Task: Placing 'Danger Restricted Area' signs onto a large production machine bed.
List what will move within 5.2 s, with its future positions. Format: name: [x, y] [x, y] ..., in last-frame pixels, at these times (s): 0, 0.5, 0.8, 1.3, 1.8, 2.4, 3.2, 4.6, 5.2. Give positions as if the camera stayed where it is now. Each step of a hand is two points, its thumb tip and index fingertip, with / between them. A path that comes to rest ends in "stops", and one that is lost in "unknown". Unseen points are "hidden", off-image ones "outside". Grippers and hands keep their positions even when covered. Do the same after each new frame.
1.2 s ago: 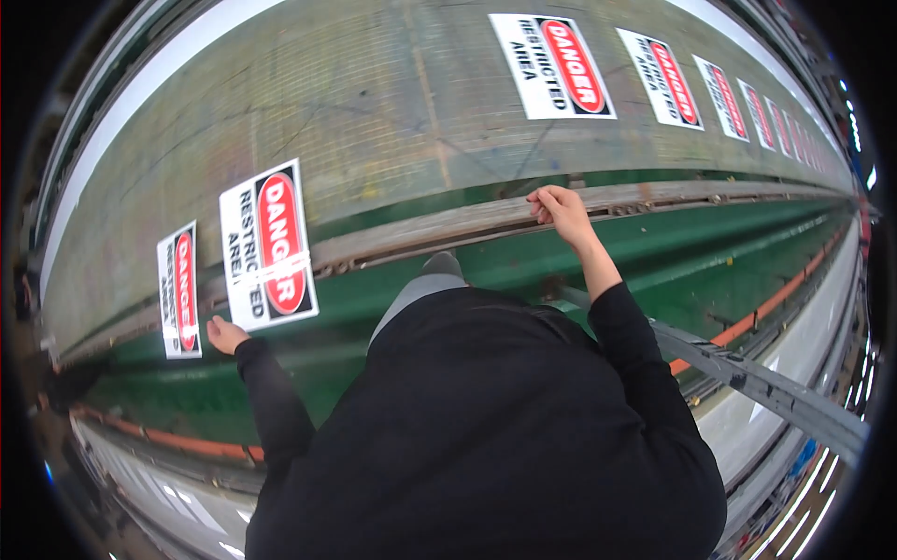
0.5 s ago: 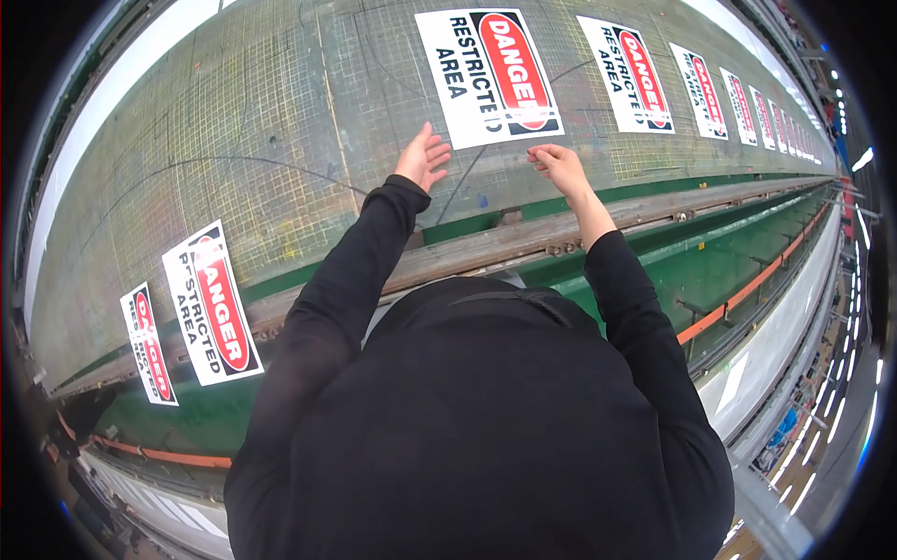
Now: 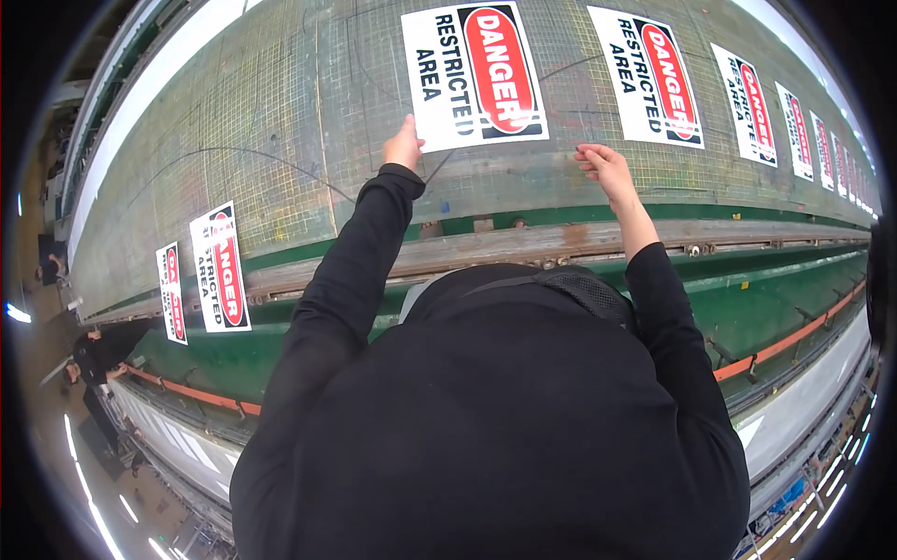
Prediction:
left hand: [409, 115]/[417, 135] [420, 155]/[419, 143] [416, 160]/[415, 150] [429, 162]/[433, 142] [428, 162]/[433, 141] [431, 161]/[431, 146] [421, 150]/[433, 149] [417, 145]/[428, 143] [406, 130]/[420, 128]
right hand: [589, 154]/[579, 152] [567, 145]/[567, 140] [556, 141]/[553, 136] [559, 142]/[551, 130] [552, 136]/[547, 125] [471, 153]/[467, 140] [471, 163]/[471, 159] [551, 130]/[545, 141] [558, 123]/[548, 137]

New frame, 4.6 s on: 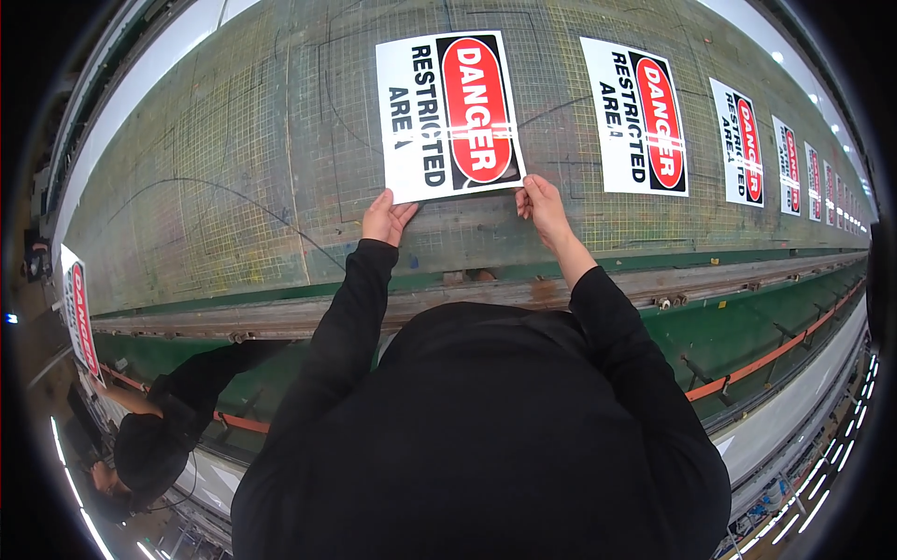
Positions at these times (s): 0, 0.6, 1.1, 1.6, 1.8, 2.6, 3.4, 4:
white, red and black 'Danger Restricted Area' sign: [450, 115] [451, 111] [452, 110] [437, 114] [395, 169] [410, 292] stops
left hand: [388, 191]/[400, 185] [376, 182]/[391, 176] [376, 181]/[391, 174] [342, 202]/[359, 189] [307, 267]/[325, 242] [504, 208]/[510, 197] [575, 147]/[551, 161] [633, 186]/[631, 197]
right hand: [527, 180]/[520, 192] [534, 178]/[523, 191] [538, 157]/[524, 170] [528, 190]/[512, 206] [534, 262]/[519, 268] [686, 191]/[683, 187] [680, 180]/[672, 179] [681, 183]/[672, 182]

